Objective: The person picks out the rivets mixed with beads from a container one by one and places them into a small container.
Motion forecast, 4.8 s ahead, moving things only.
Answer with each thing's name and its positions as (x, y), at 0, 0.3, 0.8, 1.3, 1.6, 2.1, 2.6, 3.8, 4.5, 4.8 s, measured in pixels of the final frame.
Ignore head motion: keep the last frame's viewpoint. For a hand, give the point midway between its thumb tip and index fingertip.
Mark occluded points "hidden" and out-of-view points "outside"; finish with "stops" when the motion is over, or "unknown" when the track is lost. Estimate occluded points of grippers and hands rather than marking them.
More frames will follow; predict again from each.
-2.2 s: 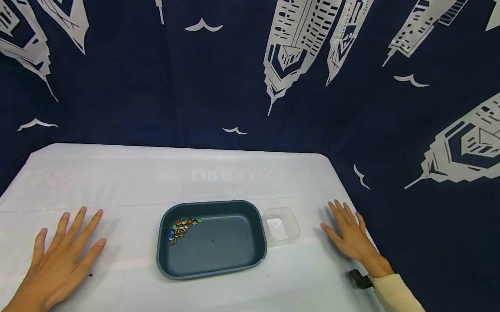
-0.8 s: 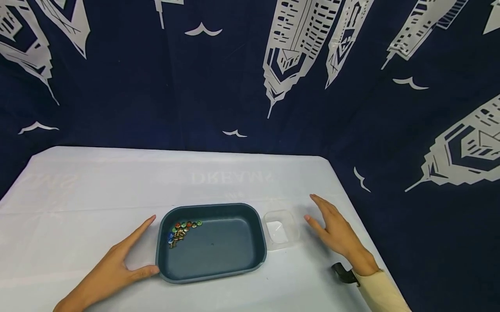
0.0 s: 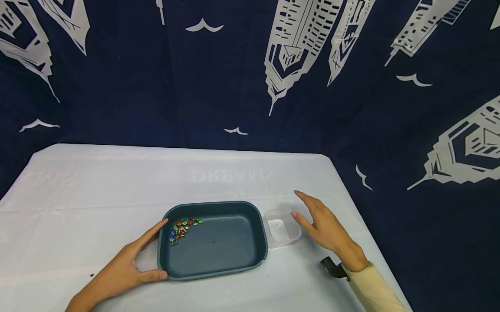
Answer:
right hand: (299, 203) (292, 203) (280, 203) (261, 204) (249, 206) (221, 218) (202, 230) (187, 232) stops

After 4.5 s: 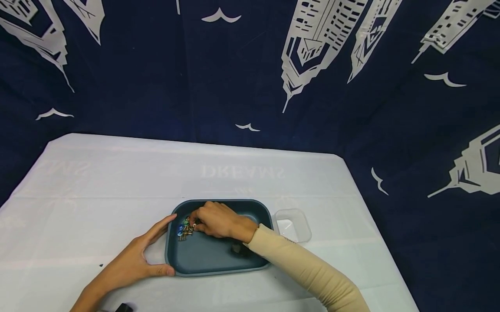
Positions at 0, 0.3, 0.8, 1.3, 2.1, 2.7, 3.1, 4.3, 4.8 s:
small brass rivet: (192, 227) (193, 226) (195, 224) (203, 219) (217, 212) (227, 208) (242, 207) (276, 211) (285, 216)
right hand: (197, 227) (197, 226) (199, 226) (207, 220) (220, 214) (231, 210) (246, 209) (280, 214) (289, 218)

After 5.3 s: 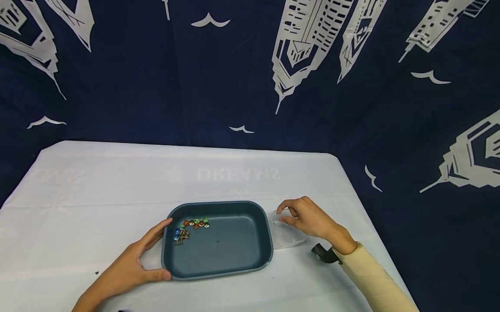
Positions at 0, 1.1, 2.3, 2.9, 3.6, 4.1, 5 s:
right hand: (284, 218) (273, 216) (239, 216) (221, 223) (199, 234) (194, 232) (193, 235)

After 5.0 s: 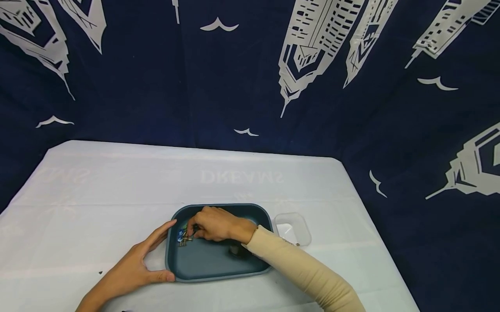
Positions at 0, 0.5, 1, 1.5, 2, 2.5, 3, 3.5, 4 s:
small brass rivet: (191, 236) (191, 235) (192, 235) (198, 230) (208, 225) (224, 223) (235, 218) (248, 217) (260, 218)
right hand: (197, 236) (197, 236) (198, 236) (204, 230) (213, 227) (229, 224) (239, 219) (254, 218) (265, 219)

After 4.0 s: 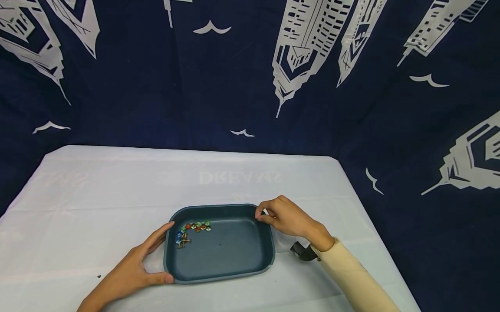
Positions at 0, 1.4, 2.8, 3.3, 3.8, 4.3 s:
small brass rivet: (257, 218) (281, 224) (293, 236) stops
right hand: (262, 219) (286, 225) (274, 216) (258, 219) (241, 221) (229, 226)

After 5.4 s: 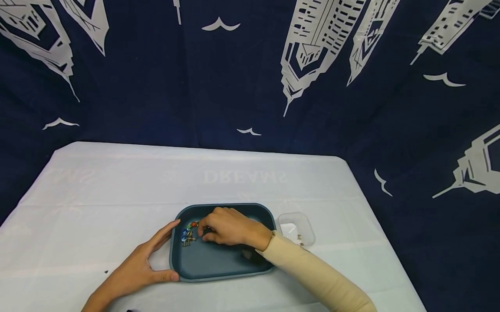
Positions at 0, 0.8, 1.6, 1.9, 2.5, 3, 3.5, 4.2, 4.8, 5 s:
small brass rivet: (194, 239) (194, 240) (196, 237) (199, 236) (209, 233) (222, 230) (239, 226) (263, 223) (280, 224) (285, 224)
right hand: (206, 239) (200, 242) (201, 239) (204, 237) (214, 235) (227, 232) (244, 228) (268, 224) (285, 224) (289, 225)

